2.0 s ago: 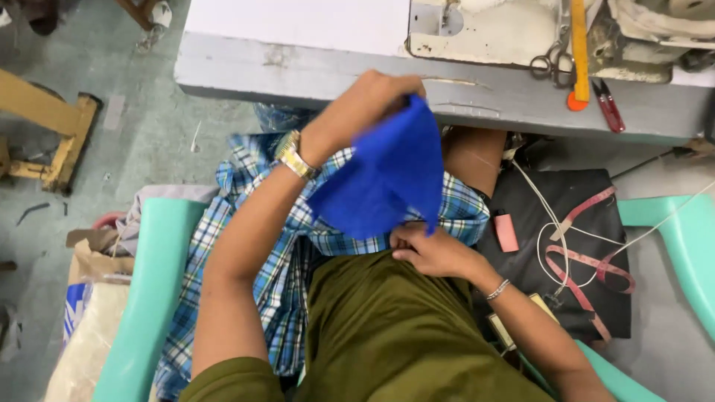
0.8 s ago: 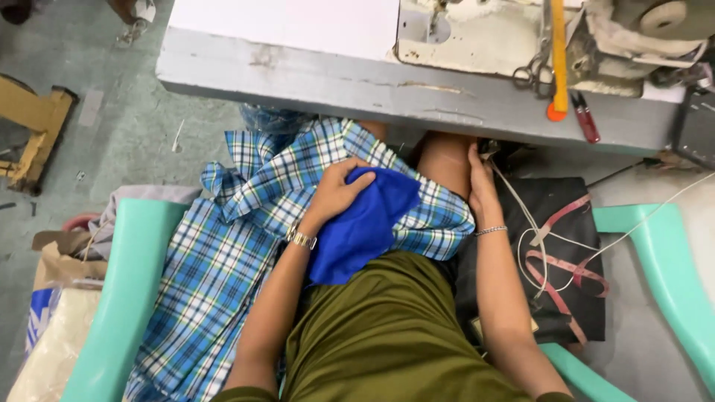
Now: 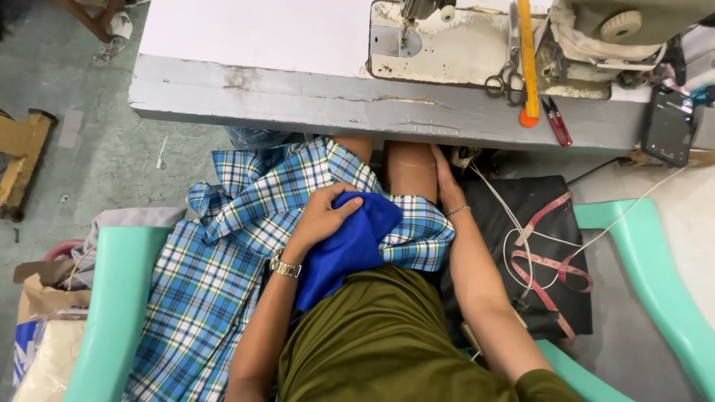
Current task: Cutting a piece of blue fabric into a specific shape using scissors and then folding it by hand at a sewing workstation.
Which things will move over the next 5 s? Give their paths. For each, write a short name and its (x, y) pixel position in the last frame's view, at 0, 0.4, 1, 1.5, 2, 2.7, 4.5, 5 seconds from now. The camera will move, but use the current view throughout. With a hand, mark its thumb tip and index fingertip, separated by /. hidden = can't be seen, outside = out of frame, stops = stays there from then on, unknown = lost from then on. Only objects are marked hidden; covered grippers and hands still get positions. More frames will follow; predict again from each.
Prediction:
blue fabric piece: (352, 243) (375, 224) (399, 238) (411, 211) (431, 201) (399, 216) (303, 48) (288, 48)
left hand: (362, 197)/(364, 195) (377, 196)/(386, 191) (370, 225)/(382, 209) (353, 166)/(356, 178) (397, 254)/(396, 216) (389, 167)/(371, 191) unknown
right hand: (421, 130)/(418, 141) (429, 160)/(433, 165) (431, 216)/(430, 210) (489, 150)/(477, 158) (486, 142)/(470, 147) (437, 192)/(452, 143) (341, 83)/(339, 95) (358, 101)/(365, 93)

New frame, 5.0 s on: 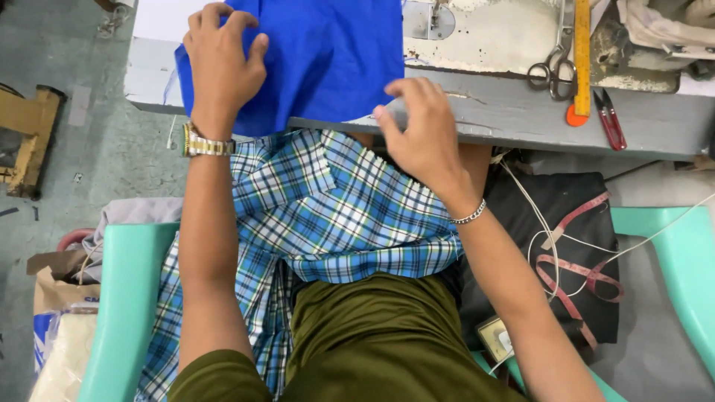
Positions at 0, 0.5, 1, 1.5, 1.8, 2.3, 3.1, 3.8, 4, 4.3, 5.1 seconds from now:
blue fabric piece: (302, 58) (290, 49) (277, 40) (250, 29) (250, 29) (250, 29) (245, 43) (241, 49) stops
large metal scissors: (557, 56) (557, 56) (557, 56) (570, 55) (573, 51) (457, 102) (426, 131) (411, 114) (405, 113) (404, 114) (400, 71)
right hand: (380, 110)/(389, 100) (369, 132)/(376, 97) (562, 83)/(569, 72) (555, 75)/(573, 58) (559, 77)/(588, 40) (461, 142)/(466, 112) (450, 146)/(419, 147) (421, 119)/(400, 121) (409, 119)/(397, 120) (402, 122)/(396, 120) (404, 67)/(397, 85)

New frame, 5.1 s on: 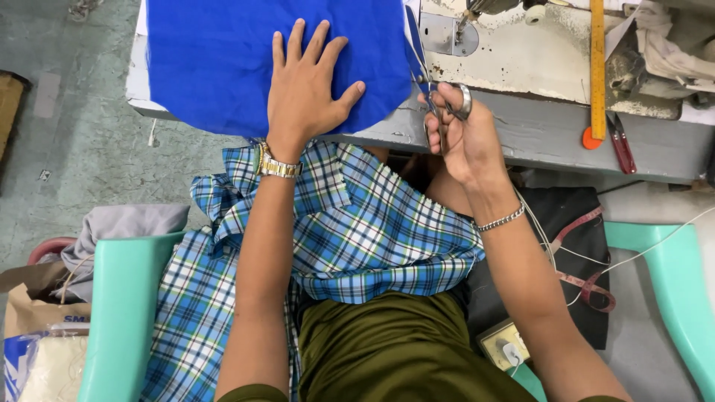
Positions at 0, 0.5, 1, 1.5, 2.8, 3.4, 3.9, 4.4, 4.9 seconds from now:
blue fabric piece: (268, 58) (265, 61) (265, 59) (264, 59) (256, 63) (254, 63) (283, 65) (233, 53) (244, 61)
large metal scissors: (430, 87) (422, 63) (420, 51) (421, 44) (411, 50) (412, 47) (434, 84) (432, 120) (427, 155)
left hand: (365, 82)/(344, 36) (364, 83)/(342, 36) (363, 83)/(341, 37) (363, 84)/(342, 38) (349, 106)/(331, 57) (346, 109)/(327, 56) (249, 51)/outside (327, 46)/outside (316, 81)/(290, 8)
right hand: (441, 86)/(432, 103) (420, 65)/(411, 80) (421, 51)/(411, 67) (421, 44)/(414, 58) (412, 48)/(403, 65) (415, 45)/(413, 66) (448, 87)/(430, 100) (449, 127)/(426, 131) (459, 163)/(423, 168)

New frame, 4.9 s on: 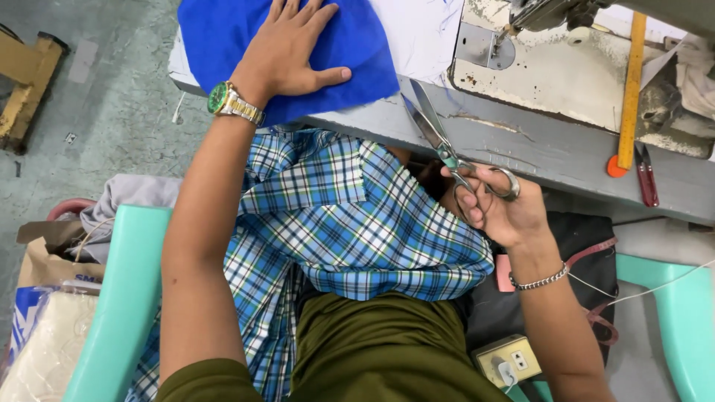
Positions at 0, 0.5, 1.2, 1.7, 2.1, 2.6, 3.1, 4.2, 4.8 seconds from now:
blue fabric piece: (285, 47) (269, 46) (278, 47) stops
large metal scissors: (450, 160) (435, 154) (435, 157) (432, 154) (429, 127) (413, 98) (415, 94) (394, 41) (398, 31)
left hand: (351, 75)/(335, 1) (361, 55)/(350, 2) (388, 77)/(383, 17) (389, 77)/(381, 14) (394, 82)/outside (393, 79)/outside (390, 81)/(369, 4) stops
right hand: (482, 171)/(444, 173) (458, 168)/(430, 166) (452, 172)/(431, 167) (440, 171)/(440, 159) (444, 137)/(424, 140) (419, 101)/(409, 110) (417, 99)/(410, 101) (394, 42)/(392, 56) (403, 30)/(394, 47)

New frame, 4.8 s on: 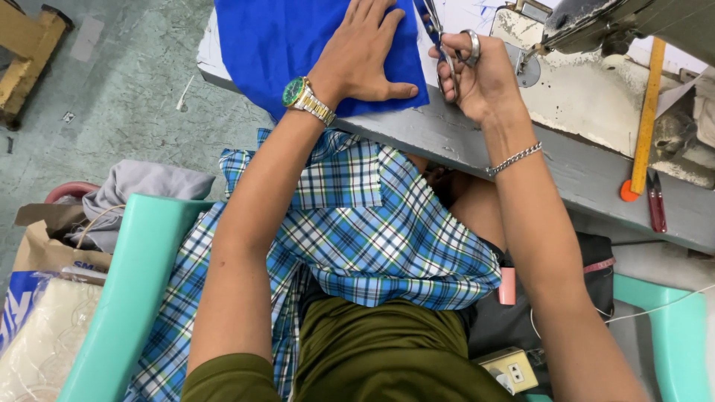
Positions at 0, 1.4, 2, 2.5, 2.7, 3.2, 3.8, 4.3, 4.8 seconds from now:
blue fabric piece: (313, 42) (294, 33) (201, 89) (175, 113) (171, 118) (181, 122) (146, 159) (155, 152) (107, 12)
large metal scissors: (440, 39) (463, 22) (605, 161) (615, 143) (617, 129) (627, 117) stops
left hand: (420, 91)/(403, 13) (398, 67)/(383, 13) (159, 61)/(160, 106) (103, 97)/(117, 96) (109, 101)/(128, 114) (113, 114)/(142, 123) (69, 155)/(89, 149) (97, 159)/(105, 152) (95, 13)/outside
right hand: (444, 39)/(431, 54) (476, 21)/(454, 43) (593, 200)/(611, 172) (601, 166)/(614, 167) (600, 155)/(618, 148) (400, 124)/(398, 77) outside outside (390, 287)/(326, 260)

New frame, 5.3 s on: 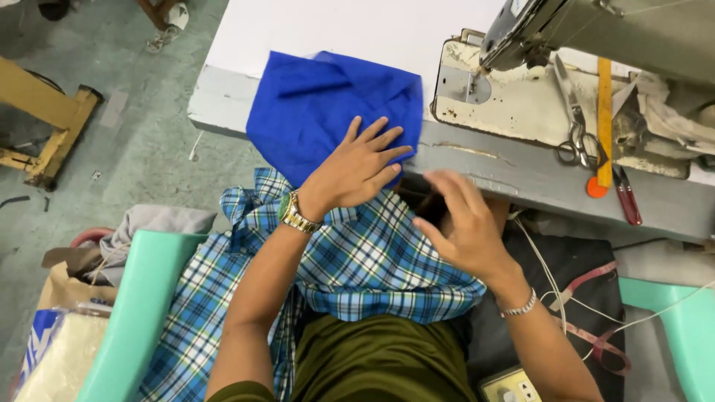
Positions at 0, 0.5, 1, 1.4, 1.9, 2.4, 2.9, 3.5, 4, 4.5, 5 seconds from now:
blue fabric piece: (333, 117) (359, 130) (355, 153) (388, 144) (377, 139) (353, 125) (344, 126) (335, 128) stops
large metal scissors: (577, 125) (577, 125) (577, 125) (577, 125) (577, 125) (578, 115) (574, 137) (474, 216) (458, 205) (514, 186) (568, 124)
left hand: (400, 166)/(408, 151) (349, 128)/(344, 115) (350, 139)/(348, 103) (300, 114)/(313, 98) (362, 129)/(332, 88) (387, 123)/(374, 84) (434, 145)/(423, 103) (426, 145)/(418, 105) (425, 146)/(416, 105) (418, 141)/(415, 104) (407, 136)/(411, 101)
right hand: (412, 222)/(422, 173) (407, 188)/(398, 183) (372, 152)/(409, 100) (462, 139)/(462, 149) (455, 187)/(453, 193) (579, 150)/(581, 131) (573, 162)/(576, 137) (505, 239)/(477, 222) (475, 227)/(462, 206) (520, 211)/(518, 191) (566, 152)/(560, 161)

